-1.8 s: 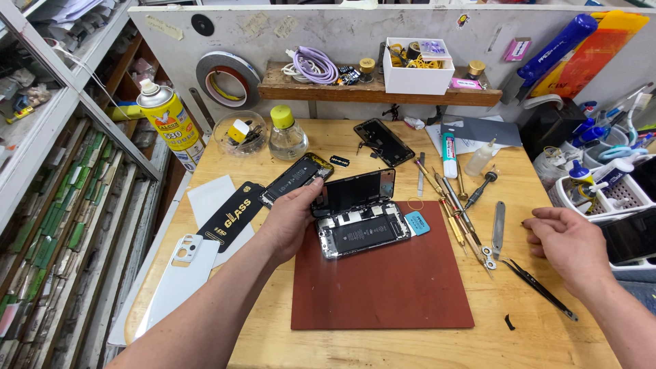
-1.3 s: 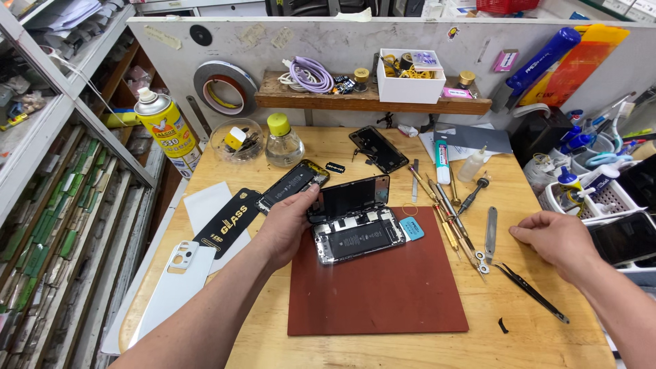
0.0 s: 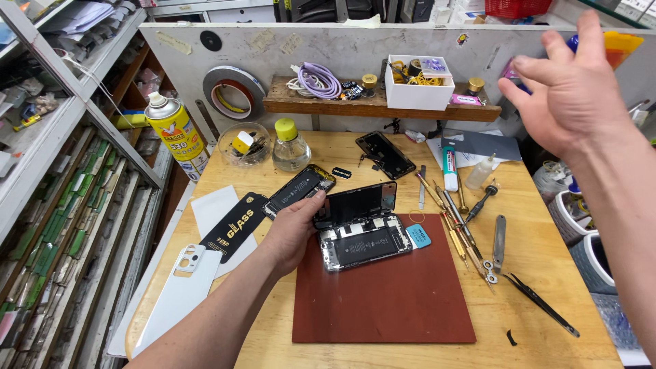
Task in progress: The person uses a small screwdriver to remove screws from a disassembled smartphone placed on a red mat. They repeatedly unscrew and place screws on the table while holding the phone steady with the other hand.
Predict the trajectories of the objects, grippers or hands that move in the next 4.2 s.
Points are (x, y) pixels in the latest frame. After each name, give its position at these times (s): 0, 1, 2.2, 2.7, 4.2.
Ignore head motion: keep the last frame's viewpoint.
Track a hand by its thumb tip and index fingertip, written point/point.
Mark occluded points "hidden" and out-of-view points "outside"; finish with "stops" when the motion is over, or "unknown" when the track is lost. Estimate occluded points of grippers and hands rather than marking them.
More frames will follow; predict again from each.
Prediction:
gold screwdriver: (454, 237) (453, 235) (515, 213) (485, 201) (465, 195)
dark gray screwdriver: (480, 204) (480, 204) (487, 228) (492, 237) hidden
silver metal screwdriver: (456, 217) (456, 217) (456, 217) (456, 217) (442, 201)
right hand: (525, 63)/(578, 14) (452, 234)/(452, 221) (494, 216)/(516, 235) (477, 209)/(483, 208) (440, 217)/(448, 221)

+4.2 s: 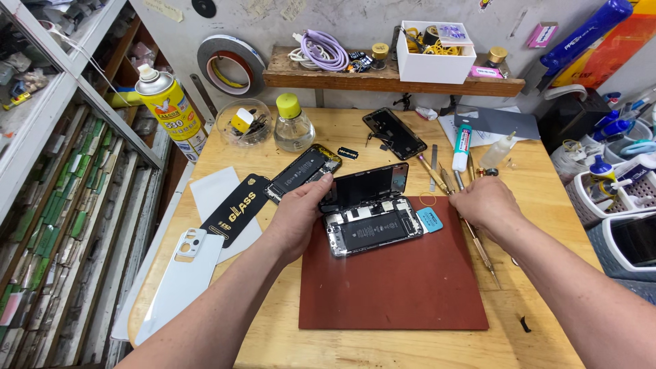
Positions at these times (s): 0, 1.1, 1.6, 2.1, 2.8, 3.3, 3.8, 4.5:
gold screwdriver with reddish cap: (432, 172) (432, 172) (432, 172) (432, 172) (432, 172) (425, 163) (434, 170) (400, 188)
gold screwdriver: (483, 175) (489, 189) stops
silver metal screwdriver: (459, 182) (465, 195) stops
right hand: (455, 199)/(462, 203) (548, 155)/(544, 158) (519, 168)/(519, 168) (631, 149)/(635, 151) (492, 172)/(491, 166) (430, 173)/(433, 166) (439, 181)/(442, 172) (393, 195)/(404, 165)

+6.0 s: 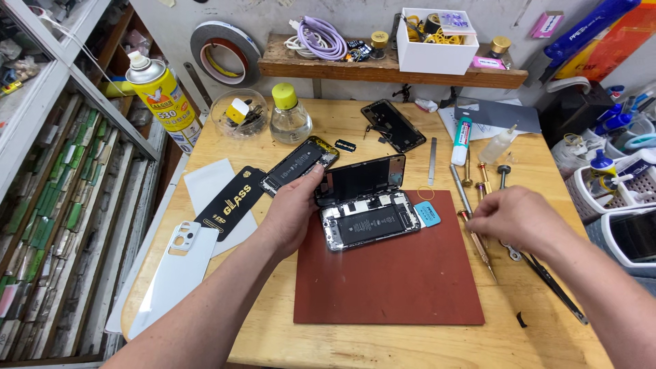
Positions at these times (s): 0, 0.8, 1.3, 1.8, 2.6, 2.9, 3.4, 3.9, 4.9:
rose-gold screwdriver: (479, 244) (478, 203) (502, 188) (399, 181) (377, 189) hidden hidden hidden (380, 195)
right hand: (472, 228)/(479, 225) (479, 209)/(470, 207) (511, 179)/(507, 185) (395, 186)/(402, 156) (374, 190)/(379, 170) (357, 191)/(354, 168) (367, 187)/(361, 179) (372, 186)/(368, 179) (383, 192)/(377, 181)

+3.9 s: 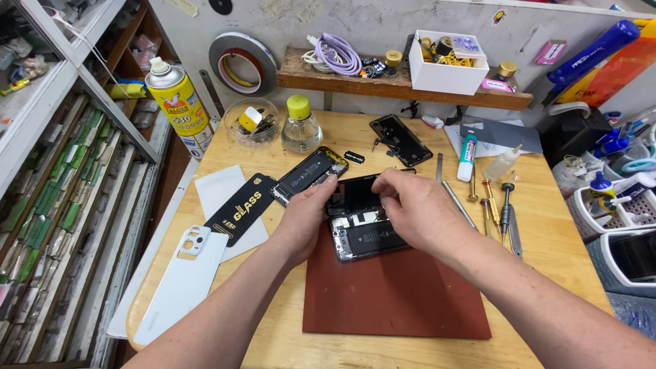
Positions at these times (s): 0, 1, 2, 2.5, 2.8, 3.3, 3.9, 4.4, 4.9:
opened smartphone with raised screen: (367, 217) (373, 215) (378, 214) (376, 207) stops
rose-gold screwdriver: hidden (393, 206) (427, 152) (402, 149) (399, 145) (405, 138) (409, 160) (412, 161) (408, 149)
detached black phone screen: (401, 140) (401, 140) (401, 140) (401, 140) (393, 125) (398, 118) stops
right hand: (385, 197)/(380, 190) (395, 203)/(389, 192) (445, 164)/(438, 163) (410, 154)/(407, 157) (411, 149)/(411, 149) (413, 143)/(415, 139) (412, 169)/(395, 149) (426, 167)/(391, 151) (414, 155)/(407, 131)

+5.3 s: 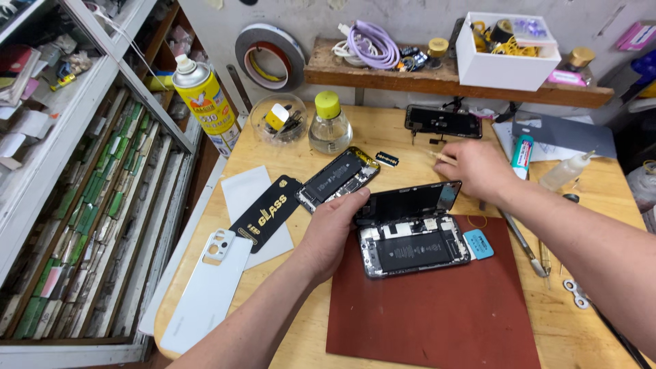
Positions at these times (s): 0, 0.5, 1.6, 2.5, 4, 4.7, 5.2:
opened smartphone with raised screen: (412, 232) (412, 234) (408, 233) (406, 235) (398, 243) stops
rose-gold screwdriver: (446, 159) (453, 160) (359, 137) (470, 149) (412, 228) (413, 232) (414, 234)
right hand: (437, 167)/(442, 161) (451, 171)/(454, 164) (362, 150)/(361, 147) (468, 150)/(448, 127) (403, 230)/(418, 210) (406, 226)/(397, 215) (415, 223)/(402, 212)

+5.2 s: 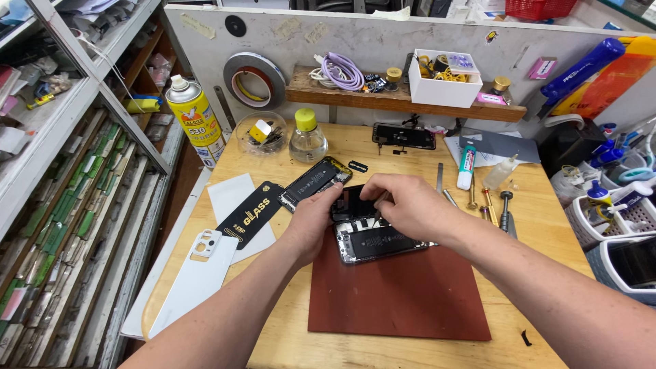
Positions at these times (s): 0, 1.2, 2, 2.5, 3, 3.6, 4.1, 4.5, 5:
rose-gold screwdriver: (379, 211) (386, 212) (423, 160) (411, 171) (410, 171) (440, 146) (486, 173) (424, 188) (394, 197)
right hand: (380, 202)/(369, 195) (396, 210)/(382, 201) (421, 161)/(424, 159) (426, 180)/(404, 154) (431, 189)/(398, 158) (451, 159)/(443, 149) (474, 176)/(474, 176) (418, 198)/(437, 153) (390, 205)/(393, 172)

